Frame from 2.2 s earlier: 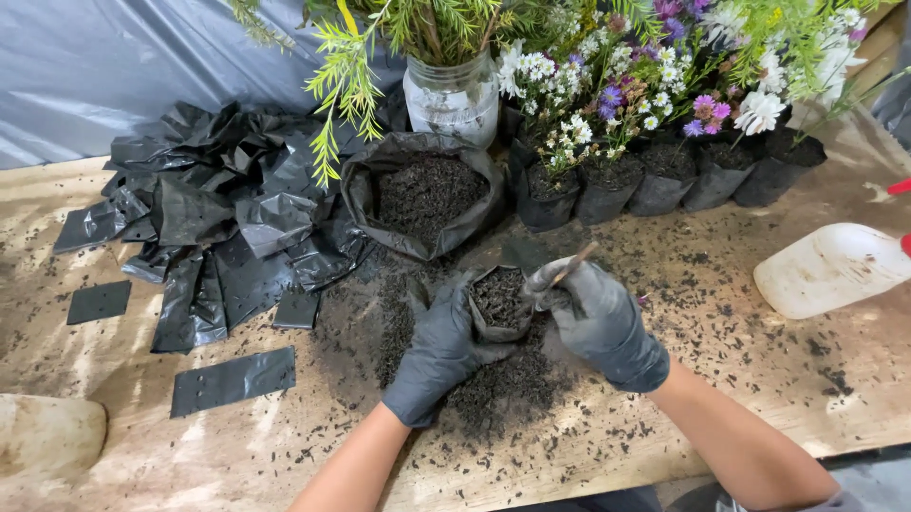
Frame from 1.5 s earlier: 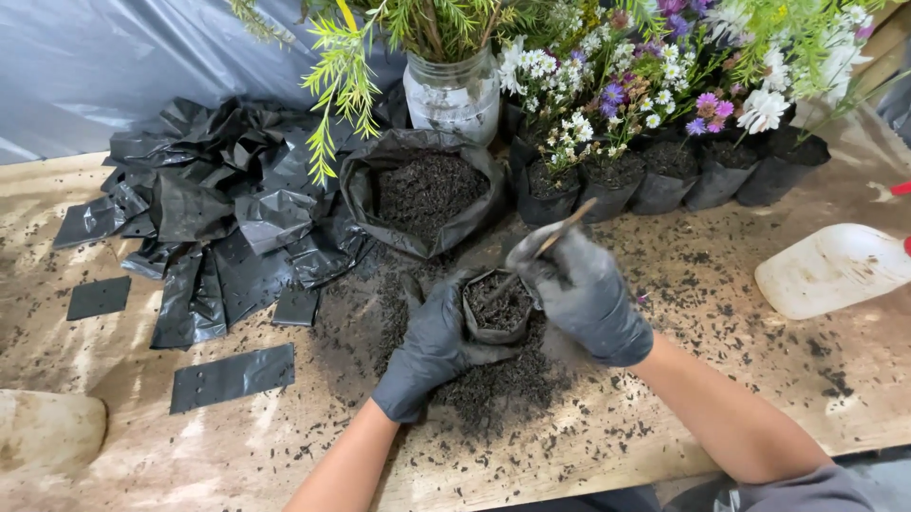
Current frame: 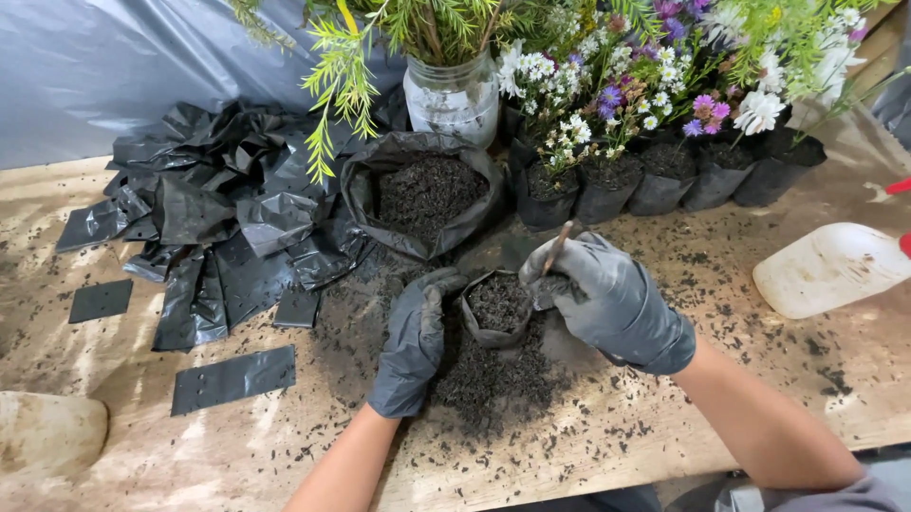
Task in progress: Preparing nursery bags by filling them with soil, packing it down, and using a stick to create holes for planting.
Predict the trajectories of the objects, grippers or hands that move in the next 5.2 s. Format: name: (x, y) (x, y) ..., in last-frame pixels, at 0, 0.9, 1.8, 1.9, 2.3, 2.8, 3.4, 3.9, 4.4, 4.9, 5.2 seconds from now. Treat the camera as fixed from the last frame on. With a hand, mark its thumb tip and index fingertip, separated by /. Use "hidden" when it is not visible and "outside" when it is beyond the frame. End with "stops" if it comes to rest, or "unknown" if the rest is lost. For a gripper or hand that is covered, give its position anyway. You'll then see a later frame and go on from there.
thin wooden stick: (552, 256) (500, 247) (581, 268) (613, 271) (585, 258) (584, 264) (578, 248) hidden hidden hidden (575, 247)
black-handled garden trowel: (530, 270) (530, 270) (530, 270) (530, 270) (530, 270) (530, 270) (530, 270) (530, 270) (530, 270) (530, 270) (560, 295)
left hand: (503, 357)/(471, 287) (504, 348)/(468, 278) (519, 342)/(480, 268) (518, 342)/(480, 267) (517, 337)/(475, 264) (519, 338)/(477, 263) (519, 340)/(478, 263) (515, 339)/(472, 263) (515, 364)/(482, 279) (509, 366)/(474, 273) (492, 325)/(456, 255)
right hand: (525, 285)/(527, 268) (500, 266)/(505, 259) (520, 274)/(523, 271) (520, 279)/(524, 275) (544, 263)/(552, 257) (519, 286)/(524, 284) (605, 273)/(588, 250) (558, 281)/(555, 261) (549, 264)/(540, 233) (545, 266)/(547, 238) (584, 349)/(607, 333)

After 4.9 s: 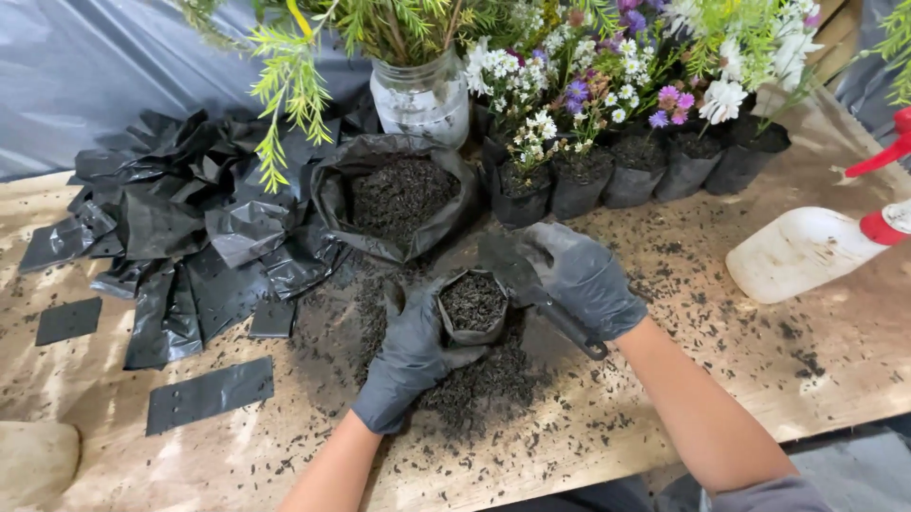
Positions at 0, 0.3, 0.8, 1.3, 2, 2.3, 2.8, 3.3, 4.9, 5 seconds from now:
black-handled garden trowel: (534, 292) (540, 293) (551, 262) (565, 270) (597, 323) (590, 286) (640, 295) (606, 342) (605, 264) (595, 282)
left hand: (491, 365)/(452, 273) (473, 325)/(433, 256) (426, 310)/(424, 277) (457, 328)/(447, 269) (489, 351)/(452, 277) (489, 357)/(450, 278) (484, 356)/(448, 281) (485, 347)/(455, 279) (413, 313)/(444, 279) (488, 350)/(457, 282)
right hand: (524, 263)/(525, 234) (566, 344)/(589, 327) (604, 268)/(584, 257) (602, 279)/(596, 267) (631, 344)/(628, 329) (645, 321)/(621, 267) (696, 323)/(686, 286) (644, 373)/(635, 342) (664, 307)/(641, 259) (630, 304)/(633, 276)

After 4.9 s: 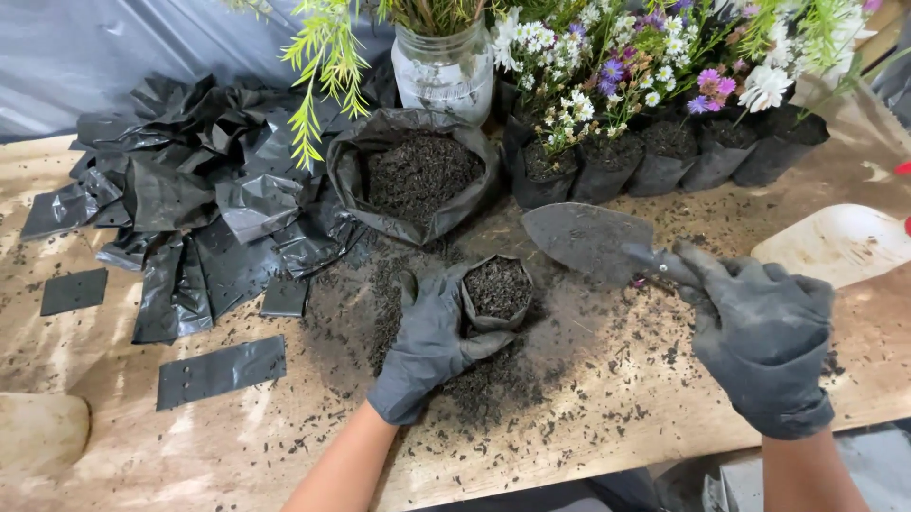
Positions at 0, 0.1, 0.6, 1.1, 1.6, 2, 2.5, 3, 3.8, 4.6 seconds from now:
black-handled garden trowel: (638, 256) (623, 274) (604, 278) stops
left hand: (435, 298)/(468, 264) (512, 339)/(482, 268) (503, 341)/(475, 276) (501, 334)/(472, 284) (488, 329)/(470, 269) (495, 343)/(470, 269) (500, 342)/(464, 273) (500, 344)/(467, 272) (505, 340)/(476, 266) (510, 345)/(486, 265)
right hand: (700, 303)/(678, 252) (661, 298)/(665, 269) (492, 345)/(506, 252) (493, 329)/(496, 265) (522, 268)/(511, 243) (534, 257)/(513, 251) (512, 333)/(512, 265) (533, 285)/(515, 265) (500, 335)/(504, 261) (520, 287)/(492, 271)

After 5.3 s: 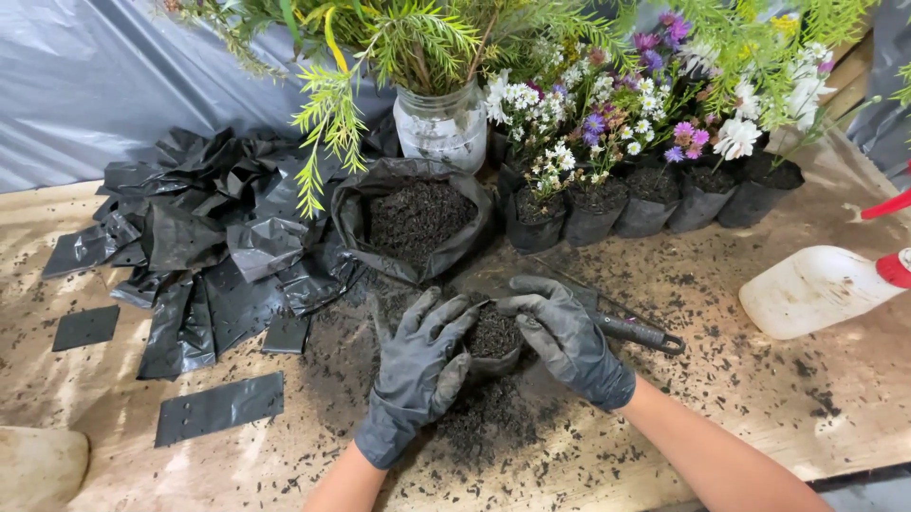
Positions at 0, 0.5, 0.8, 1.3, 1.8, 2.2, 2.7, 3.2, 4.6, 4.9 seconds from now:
black-handled garden trowel: (598, 320) (582, 315) (580, 292) (512, 277) (562, 265) (569, 281) (581, 295) stops
white spray bottle with red trigger: (823, 289) (823, 289) (823, 289) (823, 289) (823, 289) (823, 289) (823, 289) (823, 289) (787, 283) (704, 319)
left hand: (466, 359)/(473, 310) (410, 302)/(420, 277) (392, 297)/(385, 281) (396, 303)/(397, 276) (392, 323)/(415, 289) (407, 334)/(432, 300) (494, 403)/(458, 291) (494, 368)/(463, 296) (496, 384)/(465, 300) (499, 383)/(470, 302)
right hand: (524, 320)/(502, 308) (589, 335)/(588, 289) (606, 307)/(589, 265) (536, 282)/(521, 269) (615, 276)/(562, 244) (611, 271)/(599, 263) (500, 390)/(513, 294) (487, 377)/(495, 294) (803, 252)/(830, 193) (718, 302)/(715, 251)

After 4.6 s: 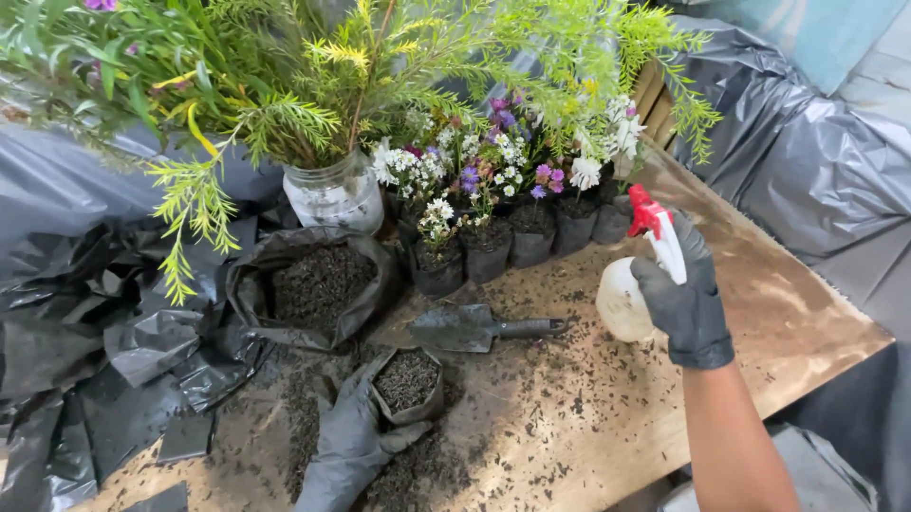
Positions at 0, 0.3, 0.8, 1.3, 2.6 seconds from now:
white spray bottle with red trigger: (636, 287) (570, 333) (485, 366) (514, 388) (617, 395)
right hand: (641, 260)/(645, 211) (578, 315)/(563, 273) (504, 350)/(491, 290) (527, 368)/(516, 323) (645, 347)/(662, 294)

